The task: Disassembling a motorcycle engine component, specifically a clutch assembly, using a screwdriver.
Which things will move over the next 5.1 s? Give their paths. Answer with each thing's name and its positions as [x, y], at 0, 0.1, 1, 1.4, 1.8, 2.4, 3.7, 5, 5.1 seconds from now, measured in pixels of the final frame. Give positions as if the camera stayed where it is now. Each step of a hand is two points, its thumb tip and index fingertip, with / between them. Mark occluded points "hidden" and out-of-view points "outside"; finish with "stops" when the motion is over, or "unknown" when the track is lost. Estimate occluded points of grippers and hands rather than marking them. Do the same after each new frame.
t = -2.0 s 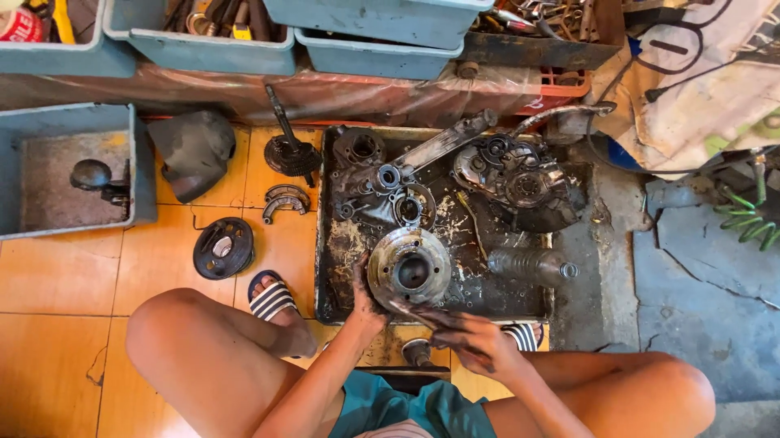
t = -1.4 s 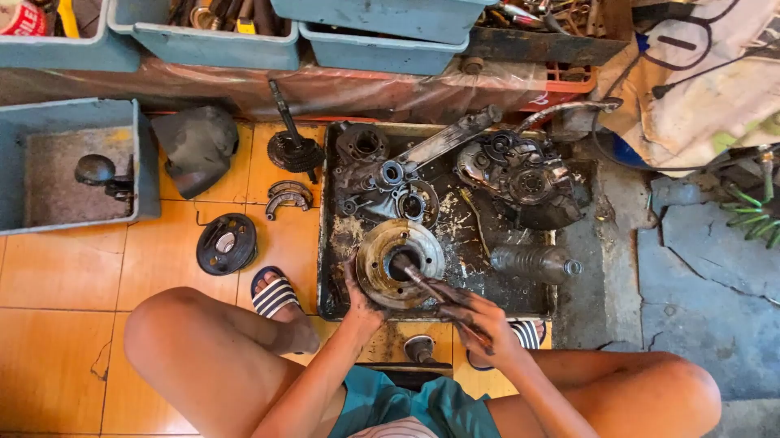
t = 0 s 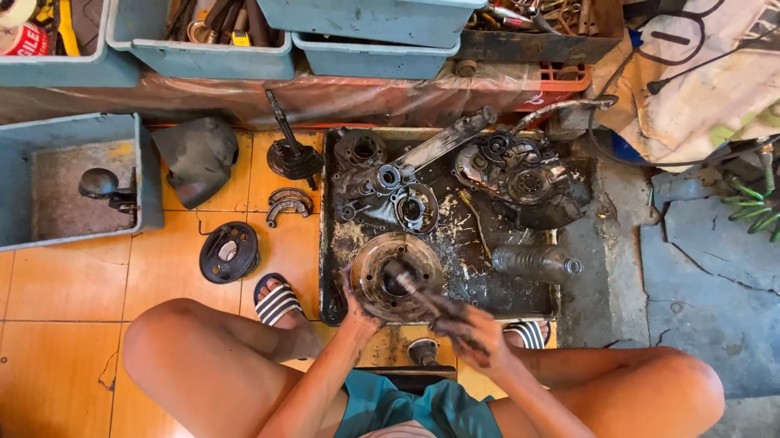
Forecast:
round metal clutch drum: [395, 276] [393, 272] [378, 255] [373, 253] [376, 255] [406, 281] [413, 281] [402, 273] [403, 273]
small red-handled brush: [436, 308] [428, 321] [424, 310] [433, 313] [440, 304] [419, 305] [437, 295] [448, 298] [443, 308]
left hand: [352, 261]/[377, 254] [349, 260]/[374, 253] [338, 249]/[368, 239] [340, 248]/[371, 240] [345, 250]/[376, 245] [360, 268]/[399, 267] [362, 266]/[404, 259] [358, 261]/[387, 253] [360, 262]/[391, 255]

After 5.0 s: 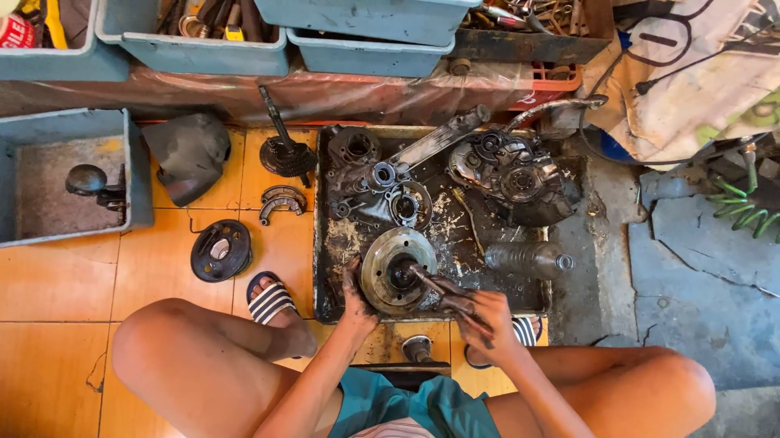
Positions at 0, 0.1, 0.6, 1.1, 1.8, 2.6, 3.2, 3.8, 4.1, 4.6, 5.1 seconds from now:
round metal clutch drum: [399, 270] [399, 270] [398, 268] [398, 270] [350, 254] [359, 257] [396, 260] [403, 264] stops
small red-handled brush: [445, 294] [439, 305] [451, 314] [449, 303] [416, 290] [449, 270] [436, 297] [442, 299] [455, 294] [458, 290] [452, 298]
left hand: [355, 259]/[383, 251] [357, 260]/[388, 252] [367, 254]/[389, 251] [360, 258]/[388, 252] [304, 243]/[322, 244] [313, 268]/[340, 243] [347, 253]/[380, 250] [360, 249]/[388, 244] [357, 251]/[386, 243] [360, 255]/[393, 246] [381, 248]/[405, 256]
right hand: [459, 316]/[444, 309] [456, 321]/[440, 315] [459, 329]/[440, 318] [452, 318]/[448, 317] [417, 313]/[421, 307] [435, 271]/[444, 272] [455, 315]/[436, 306] [451, 308]/[444, 310] [459, 305]/[456, 313] [463, 305]/[460, 311] [456, 311]/[458, 312]

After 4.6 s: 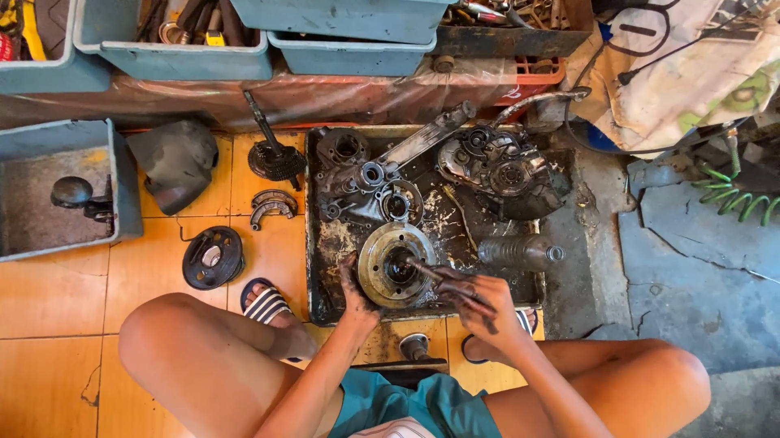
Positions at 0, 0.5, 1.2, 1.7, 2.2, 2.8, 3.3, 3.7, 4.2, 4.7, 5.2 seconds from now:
round metal clutch drum: [396, 265] [398, 263] [398, 265] [397, 264] [395, 262] [394, 261] [395, 265] [403, 275] [406, 280] [406, 274] [393, 261]
small red-handled brush: [448, 285] [443, 292] [449, 294] [454, 284] [449, 300] [449, 292] [437, 299] [432, 289] [447, 278] [427, 302] [412, 312]
left hand: [349, 255]/[383, 245] [370, 247]/[395, 253] [364, 240]/[381, 253] [365, 242]/[382, 252] [366, 249]/[388, 249] [364, 237]/[385, 246] [354, 246]/[381, 246] [353, 251]/[379, 254] [361, 263]/[390, 257] [347, 278]/[385, 256] [339, 256]/[377, 247]
right hand: [453, 300]/[451, 306] [447, 306]/[449, 306] [448, 304]/[451, 309] [458, 301]/[460, 309] [458, 318]/[443, 304] [451, 322]/[449, 312] [449, 310]/[436, 303] [446, 309]/[435, 305] [450, 299]/[446, 302] [439, 312]/[428, 316] [437, 326]/[419, 327]

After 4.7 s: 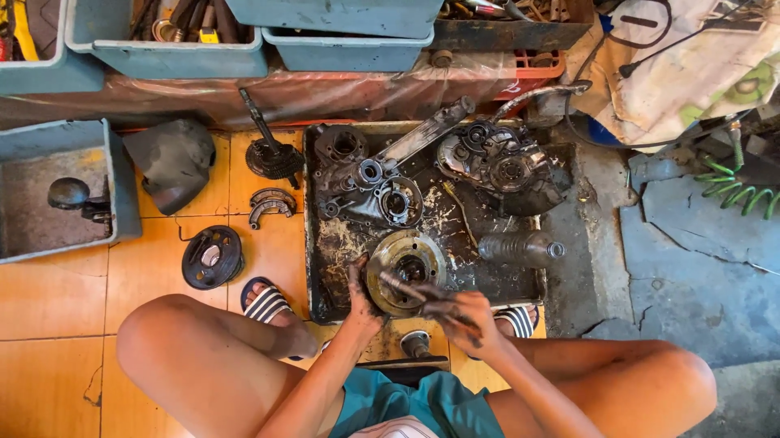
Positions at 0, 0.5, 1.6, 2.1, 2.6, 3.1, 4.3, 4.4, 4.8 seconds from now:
round metal clutch drum: [406, 273] [392, 259] [373, 252] [370, 253] [403, 281] [402, 275] [402, 271] [402, 269] [395, 265]
small red-handled brush: [427, 301] [412, 311] [423, 316] [452, 296] [444, 280] [420, 303] [427, 291] [424, 295] [432, 291]
left hand: [346, 277]/[384, 254] [338, 254]/[377, 245] [337, 248]/[373, 242] [339, 246]/[373, 242] [355, 264]/[388, 260] [371, 264]/[401, 267] [346, 258]/[391, 250] [348, 253]/[384, 256] [348, 247]/[370, 264]
right hand: [438, 311]/[427, 315] [437, 324]/[418, 326] [452, 322]/[431, 327] [472, 311]/[457, 313] [460, 306]/[451, 301] [438, 314]/[426, 310] [447, 305]/[430, 304] [441, 311]/[426, 309] [450, 305]/[437, 306]

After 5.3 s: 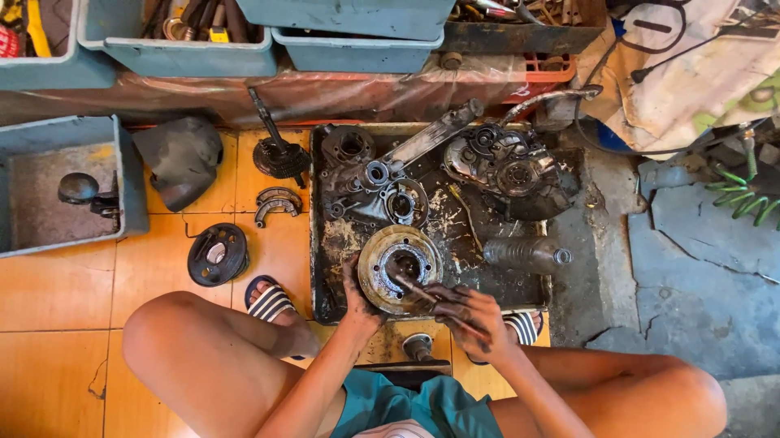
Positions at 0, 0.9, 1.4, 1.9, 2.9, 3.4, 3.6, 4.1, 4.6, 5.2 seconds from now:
small red-handled brush: [436, 303] [436, 282] [427, 294] [426, 307] [449, 294] [447, 293] [435, 302] [450, 292] [439, 296] [452, 289]
left hand: [353, 256]/[380, 261] [344, 261]/[385, 249] [343, 268]/[390, 249] [348, 261]/[389, 252] [344, 276]/[381, 248] [338, 265]/[385, 247] [342, 278]/[389, 246] [371, 310]/[353, 274] [356, 256]/[394, 247] [356, 256]/[392, 249]
right hand: [444, 310]/[435, 308] [448, 299]/[435, 298] [442, 306]/[426, 305] [441, 315]/[425, 313] [457, 314]/[441, 301] [457, 310]/[439, 303] [445, 307]/[433, 306] [460, 308]/[442, 302] stops

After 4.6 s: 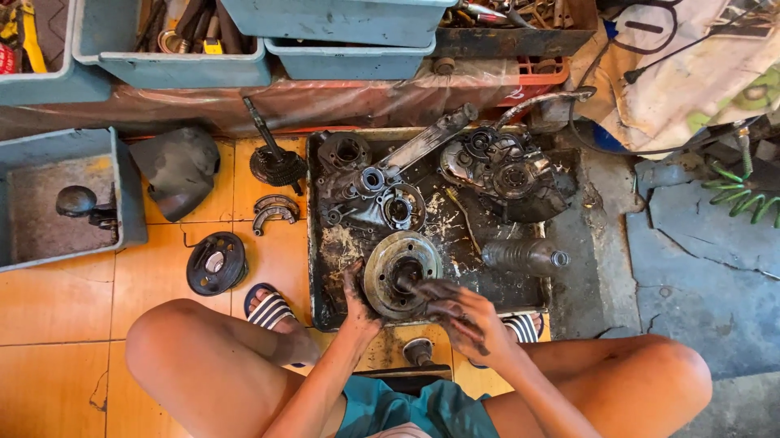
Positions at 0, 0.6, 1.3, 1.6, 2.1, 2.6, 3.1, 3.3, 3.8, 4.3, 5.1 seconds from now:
small red-handled brush: [436, 303] [449, 296] [452, 296] [459, 295] [446, 300] [454, 304] [451, 290] [461, 289] [459, 286] [460, 288] [466, 281]
left hand: [354, 263]/[392, 253] [354, 263]/[391, 255] [359, 263]/[395, 255] [364, 264]/[395, 252] [361, 264]/[395, 259] [365, 264]/[394, 258] [361, 263]/[394, 259] [368, 256]/[389, 259] [374, 253]/[395, 262] [376, 250]/[394, 261] [372, 256]/[392, 262]
right hand: [456, 315]/[431, 312] [458, 317]/[439, 301] [462, 313]/[447, 303] [467, 315]/[453, 305] [458, 315]/[445, 312] [465, 318]/[442, 309] [455, 310]/[446, 303] [462, 308]/[452, 310] [489, 293]/[473, 295] [496, 274]/[468, 279] [451, 287]/[467, 308]

